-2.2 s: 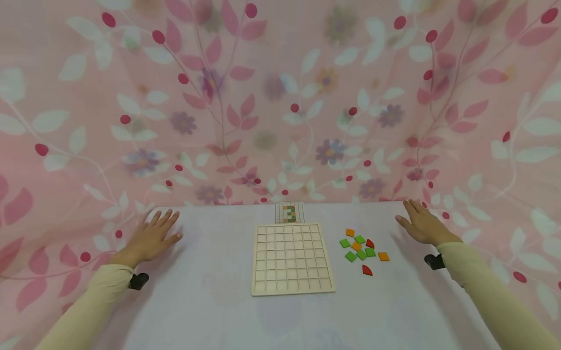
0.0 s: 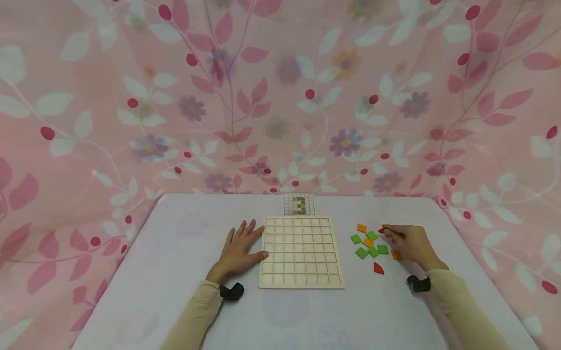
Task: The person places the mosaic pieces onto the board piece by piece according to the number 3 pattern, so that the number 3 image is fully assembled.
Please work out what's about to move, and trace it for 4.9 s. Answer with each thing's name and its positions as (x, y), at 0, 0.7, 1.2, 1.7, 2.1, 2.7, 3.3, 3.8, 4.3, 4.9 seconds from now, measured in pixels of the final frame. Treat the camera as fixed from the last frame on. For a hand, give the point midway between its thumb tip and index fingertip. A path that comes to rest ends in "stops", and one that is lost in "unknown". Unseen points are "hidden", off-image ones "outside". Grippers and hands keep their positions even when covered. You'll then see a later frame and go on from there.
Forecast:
red quarter-circle mosaic piece: (382, 230) (360, 223) (338, 222) (324, 225) (314, 226) (308, 229) stops
right hand: (385, 233) (362, 226) (340, 224) (324, 227) (314, 229) (310, 232) (309, 233) (309, 232) (309, 232) (328, 226)

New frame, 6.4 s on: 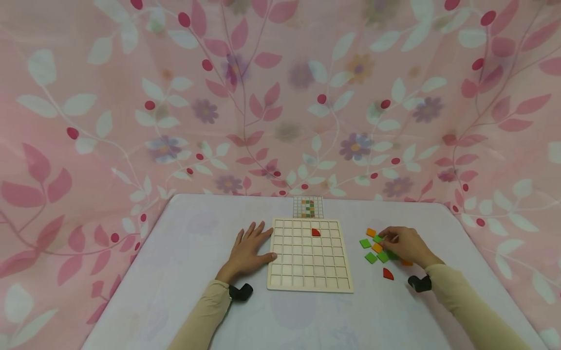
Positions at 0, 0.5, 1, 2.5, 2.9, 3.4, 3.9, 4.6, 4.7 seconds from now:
green square mosaic piece: (378, 239) (377, 238) (377, 236) (325, 226) (314, 228) (306, 230) stops
right hand: (380, 243) (378, 242) (379, 239) (326, 228) (314, 229) (307, 233) stops

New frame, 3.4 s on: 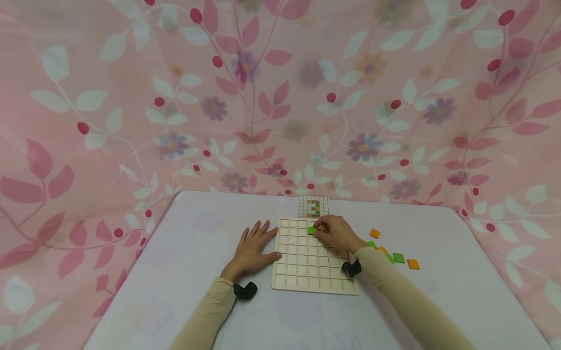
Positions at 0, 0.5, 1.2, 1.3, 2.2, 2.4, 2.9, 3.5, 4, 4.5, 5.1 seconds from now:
right hand: (312, 233) (313, 234) (313, 234) (313, 233) (317, 231) (325, 232) (358, 233) (374, 243) (377, 235) stops

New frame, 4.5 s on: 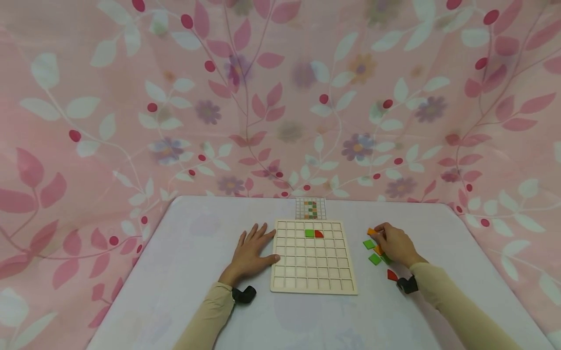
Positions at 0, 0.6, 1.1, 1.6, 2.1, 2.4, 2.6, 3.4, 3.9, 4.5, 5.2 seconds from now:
orange square mosaic piece: (373, 231) (369, 231) (353, 227) (335, 226) (318, 226) (309, 230) (306, 231) (299, 231) stops
right hand: (374, 236) (371, 233) (356, 230) (335, 227) (319, 227) (310, 231) (306, 232) (298, 234) stops

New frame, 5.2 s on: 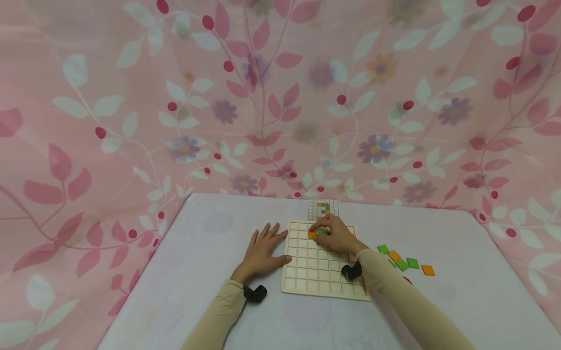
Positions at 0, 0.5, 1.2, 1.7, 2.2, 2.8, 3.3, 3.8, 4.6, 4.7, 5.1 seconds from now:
green square mosaic piece: (383, 249) (383, 249) (383, 249) (383, 249) (384, 251) (381, 251) (373, 245) (357, 241) (336, 243) stops
right hand: (310, 235) (313, 231) (361, 237) (384, 252) (387, 255) (385, 254) (376, 247) (360, 243) (339, 245) stops

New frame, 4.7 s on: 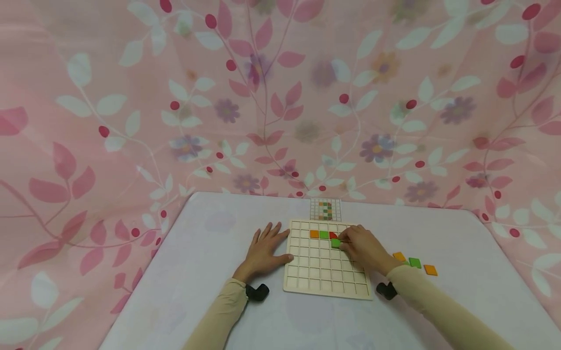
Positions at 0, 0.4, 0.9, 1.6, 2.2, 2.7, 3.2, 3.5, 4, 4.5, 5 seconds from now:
right hand: (339, 244) (337, 245) (338, 247) (338, 248) (337, 246) (340, 247) (345, 247) (362, 248) (394, 255) (399, 262) (402, 261)

